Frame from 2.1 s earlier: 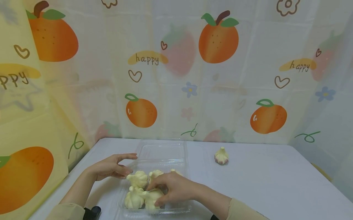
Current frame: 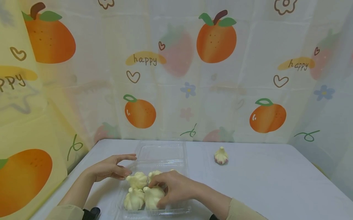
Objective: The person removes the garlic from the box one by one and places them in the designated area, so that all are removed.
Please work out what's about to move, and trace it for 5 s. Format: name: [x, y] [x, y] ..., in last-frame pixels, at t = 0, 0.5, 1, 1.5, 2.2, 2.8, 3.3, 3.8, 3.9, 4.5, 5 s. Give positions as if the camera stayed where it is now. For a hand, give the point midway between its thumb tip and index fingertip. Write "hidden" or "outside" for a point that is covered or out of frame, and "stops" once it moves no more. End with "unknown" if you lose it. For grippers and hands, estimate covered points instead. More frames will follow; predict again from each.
white garlic bulb: [153, 197] [154, 189] [157, 177] [171, 157] [194, 142] [215, 137] [225, 138] [232, 141] [234, 141] [237, 148] [239, 153]
right hand: [151, 196] [151, 188] [155, 175] [168, 155] [191, 141] [211, 136] [222, 138] [229, 139] [230, 140] [234, 147] [237, 152]

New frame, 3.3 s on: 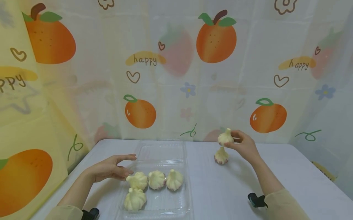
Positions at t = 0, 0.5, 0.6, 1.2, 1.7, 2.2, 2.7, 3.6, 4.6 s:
white garlic bulb: [226, 138] [233, 141] [234, 141] [237, 148] [239, 153] [240, 156] stops
right hand: [223, 138] [229, 139] [230, 140] [235, 147] [237, 152] [238, 155] [237, 155] [235, 134] [179, 153]

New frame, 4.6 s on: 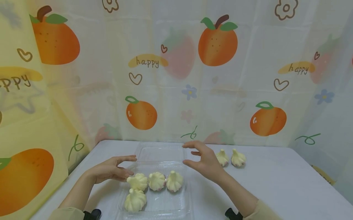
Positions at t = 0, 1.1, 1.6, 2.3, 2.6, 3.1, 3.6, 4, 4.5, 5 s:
right hand: [180, 154] [135, 186] [130, 190] [131, 197] [132, 199] [134, 201] [135, 202] [133, 202] [134, 202] [135, 198]

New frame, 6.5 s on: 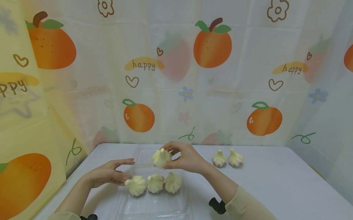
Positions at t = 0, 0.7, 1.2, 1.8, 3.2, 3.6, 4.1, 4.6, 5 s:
white garlic bulb: [162, 159] [192, 138] [217, 133] [235, 137] [253, 152] [254, 155] [254, 158] stops
right hand: [159, 158] [190, 138] [214, 133] [232, 135] [251, 150] [251, 153] stops

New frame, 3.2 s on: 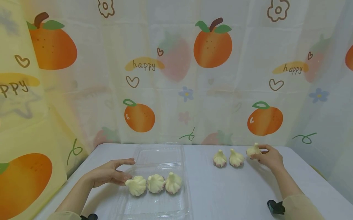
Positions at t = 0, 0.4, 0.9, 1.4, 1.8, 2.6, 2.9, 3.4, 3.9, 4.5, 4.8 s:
white garlic bulb: [254, 152] [254, 155] [255, 158] stops
right hand: [251, 150] [252, 153] [252, 156] [253, 157] [253, 156] [251, 139] [242, 136] [215, 137] [186, 152] [168, 164] [164, 169]

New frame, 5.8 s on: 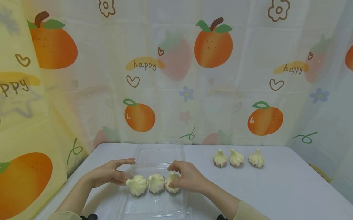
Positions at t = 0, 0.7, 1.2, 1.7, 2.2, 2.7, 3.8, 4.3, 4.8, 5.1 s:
white garlic bulb: [173, 183] [174, 184] [174, 184] [172, 180] [172, 175] [178, 166] [204, 155] [217, 159] [223, 163] [226, 168]
right hand: [165, 177] [169, 178] [167, 177] [166, 172] [168, 167] [173, 159] [201, 149] [212, 152] [219, 157] [220, 161]

